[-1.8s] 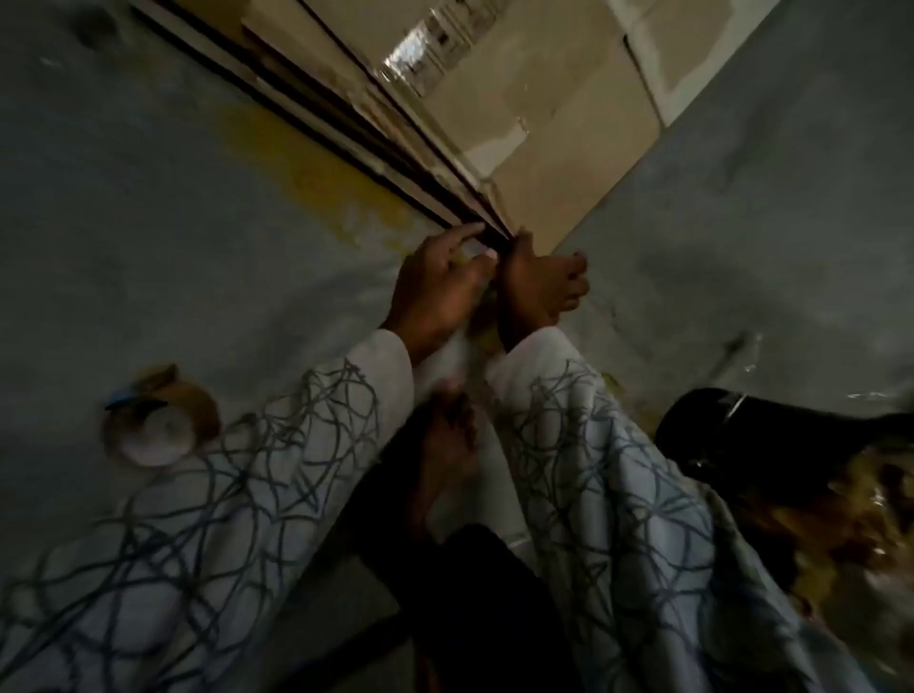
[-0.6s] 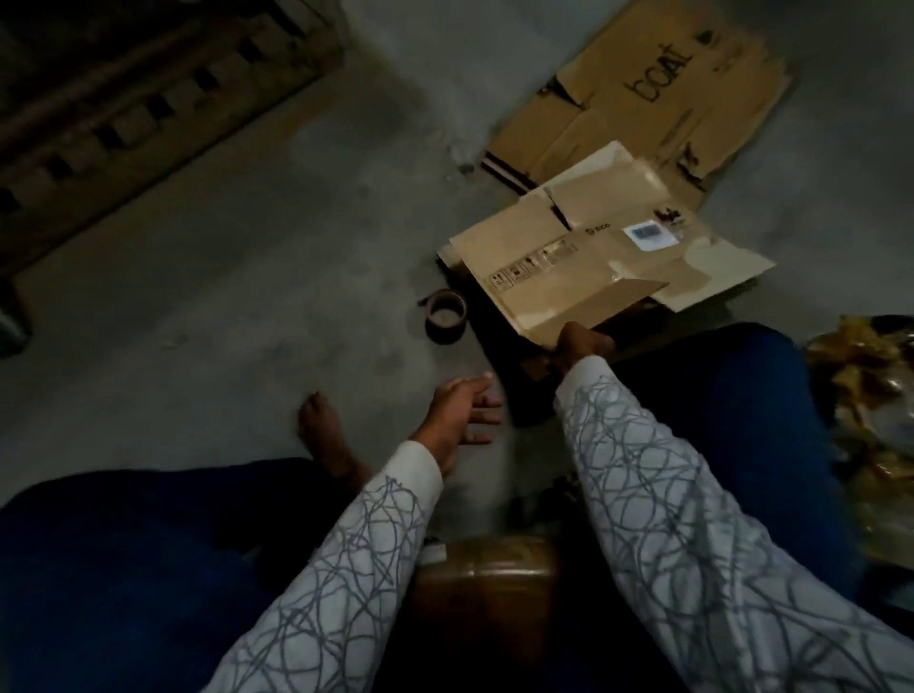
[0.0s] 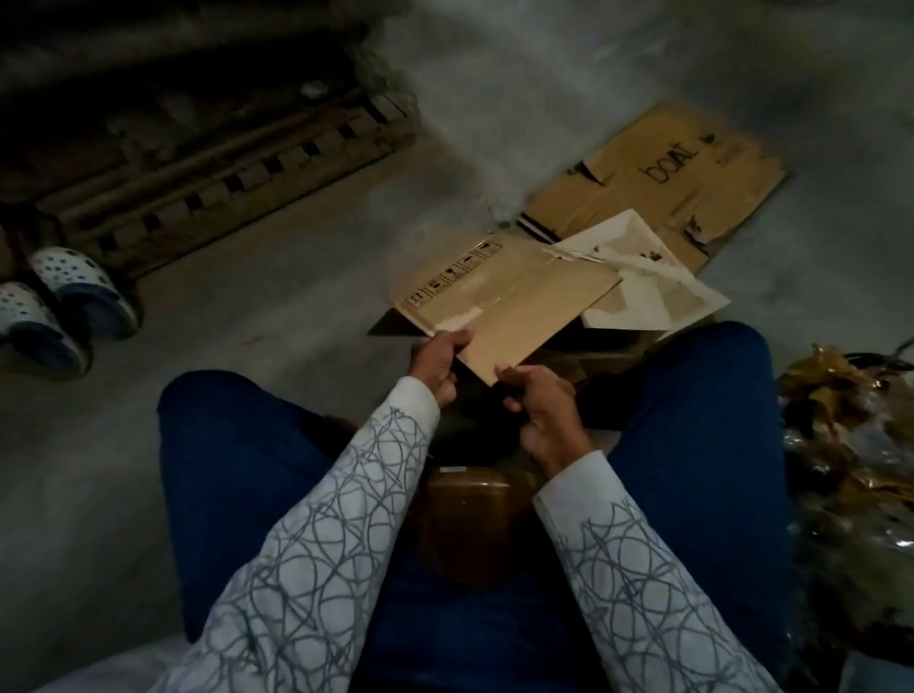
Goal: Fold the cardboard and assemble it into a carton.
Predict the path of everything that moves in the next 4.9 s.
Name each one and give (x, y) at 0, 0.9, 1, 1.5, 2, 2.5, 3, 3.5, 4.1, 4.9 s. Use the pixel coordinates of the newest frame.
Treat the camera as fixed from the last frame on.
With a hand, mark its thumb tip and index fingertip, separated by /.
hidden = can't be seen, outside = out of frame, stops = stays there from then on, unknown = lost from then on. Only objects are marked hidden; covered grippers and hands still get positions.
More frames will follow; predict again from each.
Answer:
small brown cardboard carton: (543, 293) (337, 317) (334, 318) (366, 304) (383, 315) (385, 307) (397, 313) (396, 307) (479, 289) (482, 301)
left hand: (476, 335)/(466, 333) (338, 343)/(325, 326) (337, 345)/(321, 327) (394, 350)/(370, 343) (375, 352)/(357, 339) (391, 339)/(376, 329) (384, 383)/(375, 325) (355, 317)/(342, 301) (404, 341)/(331, 318) (372, 371)/(359, 395)
right hand: (497, 375)/(502, 370) (352, 378)/(376, 397) (346, 383)/(375, 403) (385, 392)/(395, 363) (375, 409)/(393, 371) (368, 446)/(398, 353) (445, 384)/(418, 336) (459, 330)/(447, 289) (539, 282)/(538, 273) (559, 283)/(558, 270)

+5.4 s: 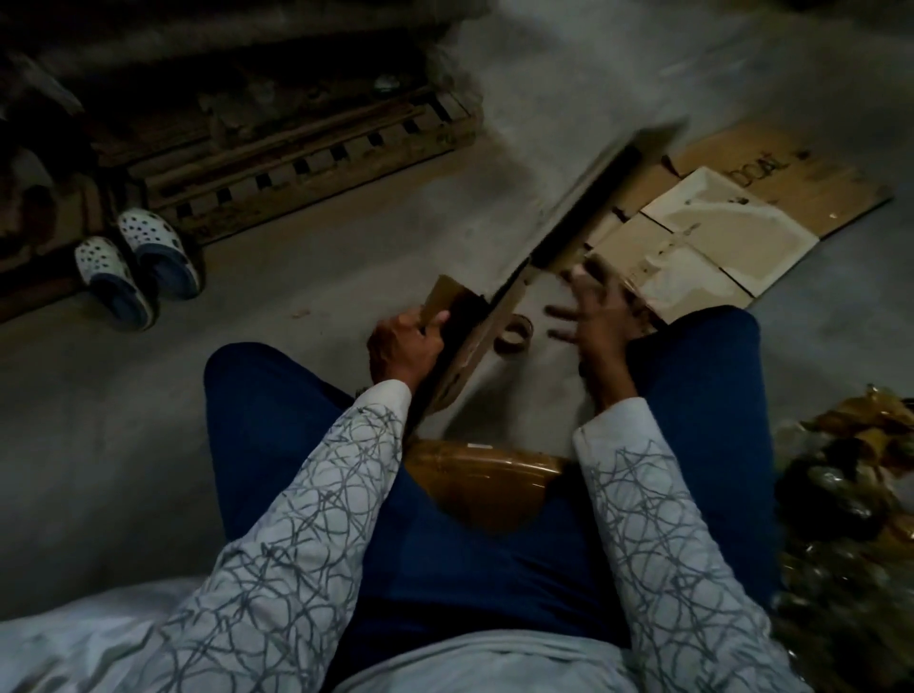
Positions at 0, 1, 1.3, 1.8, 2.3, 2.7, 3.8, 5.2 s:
small brown cardboard carton: (528, 272) (445, 291) (400, 329) (396, 325) (386, 322) stops
left hand: (439, 310)/(429, 320) (340, 328)/(325, 322) (316, 382)/(300, 386) (364, 405)/(344, 410) (353, 396)/(333, 405) (340, 394)/(330, 406) (363, 406)/(353, 365) (311, 343)/(297, 321)
right hand: (577, 270)/(592, 259) (491, 348)/(520, 319) (438, 374)/(461, 349) (385, 421)/(386, 375) (409, 420)/(391, 385) (395, 411)/(382, 379) (407, 411)/(389, 381) (414, 404)/(414, 388)

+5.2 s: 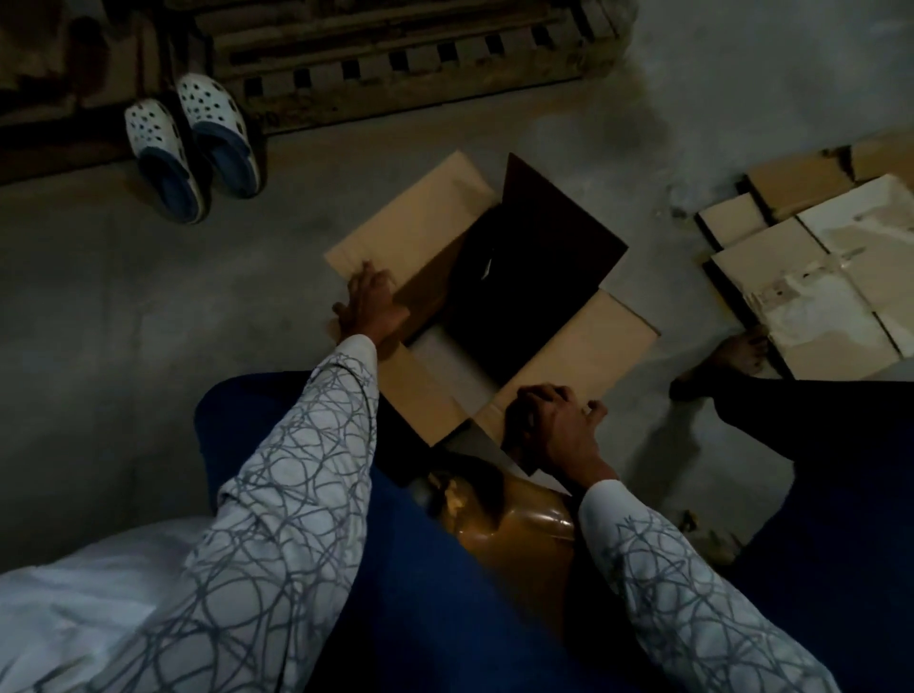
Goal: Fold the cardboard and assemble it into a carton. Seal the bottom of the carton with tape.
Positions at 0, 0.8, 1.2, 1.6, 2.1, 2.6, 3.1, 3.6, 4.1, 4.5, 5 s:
small brown cardboard carton: (488, 307) (485, 317) (502, 325) (492, 313) (492, 300) (493, 292) stops
brown packing tape roll: (609, 334) (609, 334) (609, 334) (609, 334) (609, 334) (613, 326) (604, 343) (631, 326) (489, 349) (467, 368) (529, 385)
small blue cutter blade: hidden hidden hidden hidden (595, 312) (595, 312) (591, 325) (596, 285) (426, 314) (431, 324) (504, 346)
left hand: (400, 310)/(386, 276) (408, 296)/(361, 271) (460, 395)/(452, 342) (459, 325)/(436, 280) (485, 362)/(473, 310) (598, 379)/(604, 337) (610, 354)/(607, 341) (619, 284)/(615, 311) (440, 310)/(444, 300) (422, 326)/(422, 307) (500, 339)/(490, 336)
right hand: (516, 421)/(515, 397) (538, 364)/(543, 329) (562, 392)/(596, 354) (519, 363)/(570, 312) (518, 387)/(530, 345) (599, 344)/(596, 333) (613, 342)/(610, 342) (676, 359)/(693, 326) (505, 372)/(498, 349) (444, 370)/(442, 364) (551, 386)/(542, 381)

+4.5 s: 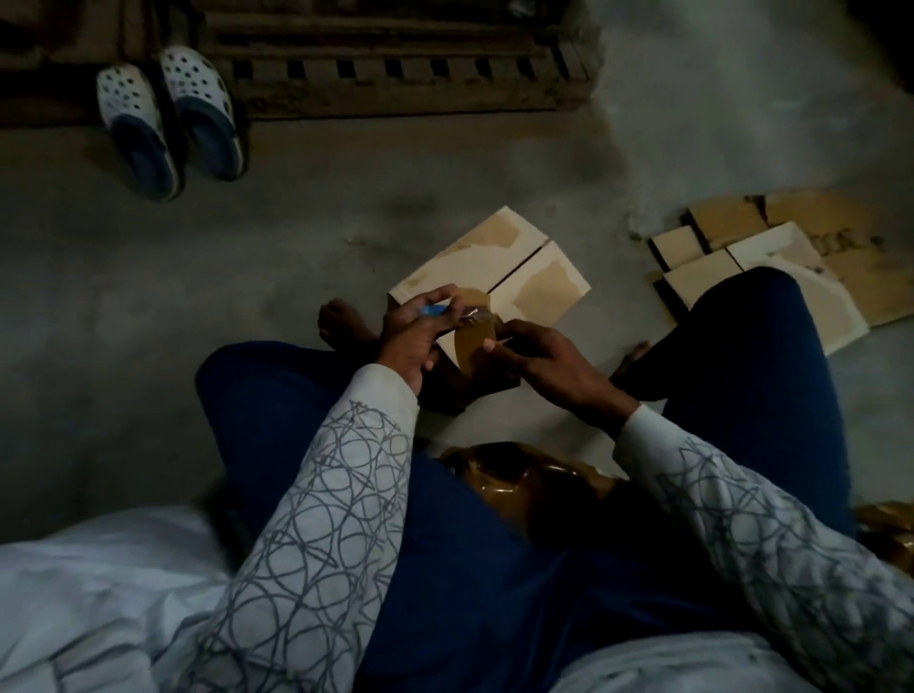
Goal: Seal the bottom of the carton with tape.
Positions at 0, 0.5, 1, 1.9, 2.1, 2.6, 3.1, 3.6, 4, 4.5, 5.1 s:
brown packing tape roll: (486, 350) (566, 368) (607, 358) (605, 339) (614, 337) (622, 327) (668, 319) (542, 328) (228, 452) (404, 326) (746, 339)
small blue cutter blade: (448, 310) (514, 332) (499, 321) (500, 321) (500, 324) (496, 332) (456, 348) (411, 289) (50, 469) (269, 321) (615, 344)
left hand: (460, 305)/(455, 290) (530, 320)/(521, 317) (525, 318)/(531, 318) (525, 317)/(526, 322) (523, 336)/(525, 328) (525, 351)/(532, 338) (473, 354)/(477, 353) (436, 313)/(432, 310) (22, 554)/(9, 538) (285, 362)/(270, 350) (672, 344)/(657, 343)
right hand: (488, 342)/(481, 339) (574, 362)/(564, 358) (573, 336)/(575, 312) (576, 333)/(580, 303) (579, 330)/(585, 301) (584, 326)/(590, 307) (646, 303)/(660, 290) (522, 306)/(528, 292) (197, 412)/(201, 386) (421, 285)/(428, 268) (742, 305)/(750, 300)

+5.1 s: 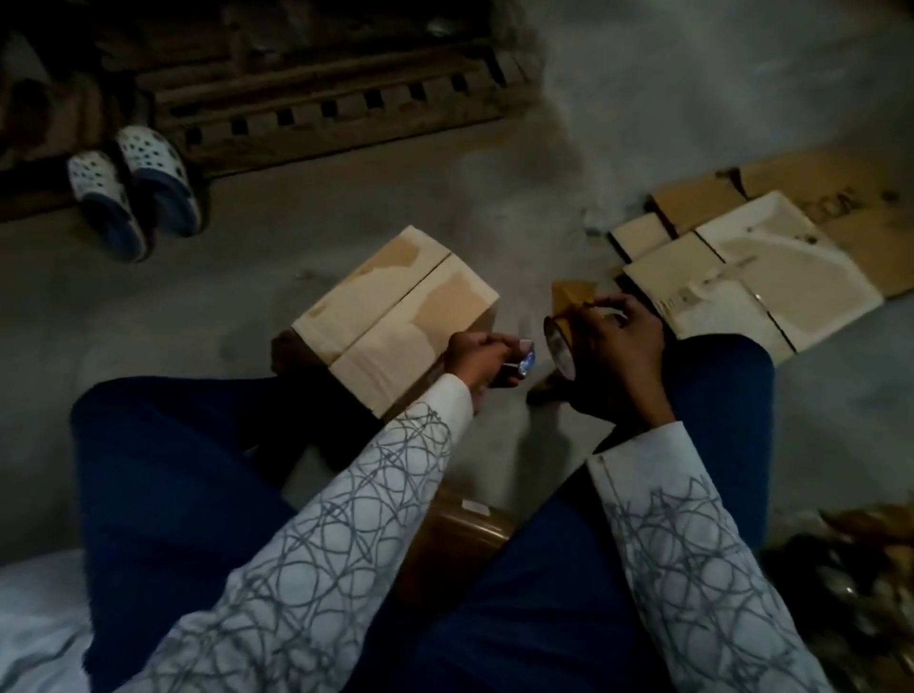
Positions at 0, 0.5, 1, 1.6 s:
brown packing tape roll: (576, 340) (488, 322) (398, 334) (433, 335)
small blue cutter blade: (526, 351) (507, 395) stops
left hand: (529, 351)/(520, 351) (446, 294)/(468, 353) (374, 339)/(358, 358) (395, 356)/(380, 368)
right hand: (578, 303)/(588, 297) (470, 323)/(474, 311) (396, 349)/(425, 302) (420, 324)/(447, 312)

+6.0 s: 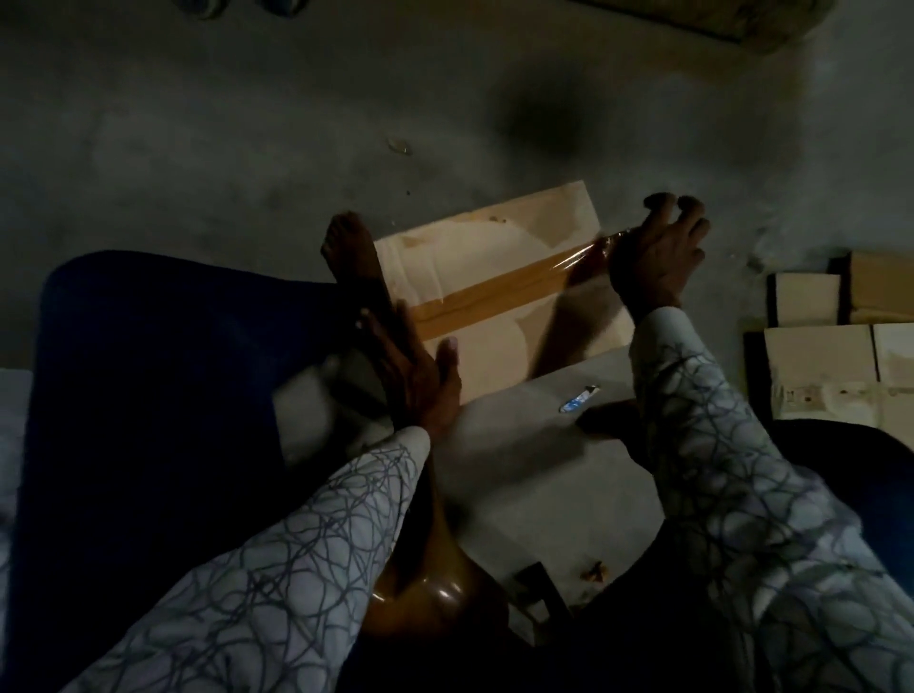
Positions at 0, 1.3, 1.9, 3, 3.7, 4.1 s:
small brown cardboard carton: (500, 293) (503, 293) (502, 292) (523, 271) (514, 281) (514, 281)
brown packing tape roll: (631, 254) (633, 283) stops
left hand: (450, 336)/(395, 306) (406, 301)/(405, 313) (404, 318)/(425, 321) (438, 323)/(399, 281) (596, 477)/(619, 434) (597, 468)/(606, 422)
right hand: (630, 237)/(650, 208) (541, 287)/(580, 256) (408, 359)/(427, 307) (562, 386)/(593, 360) (621, 467)/(629, 458) (620, 437)/(616, 444)

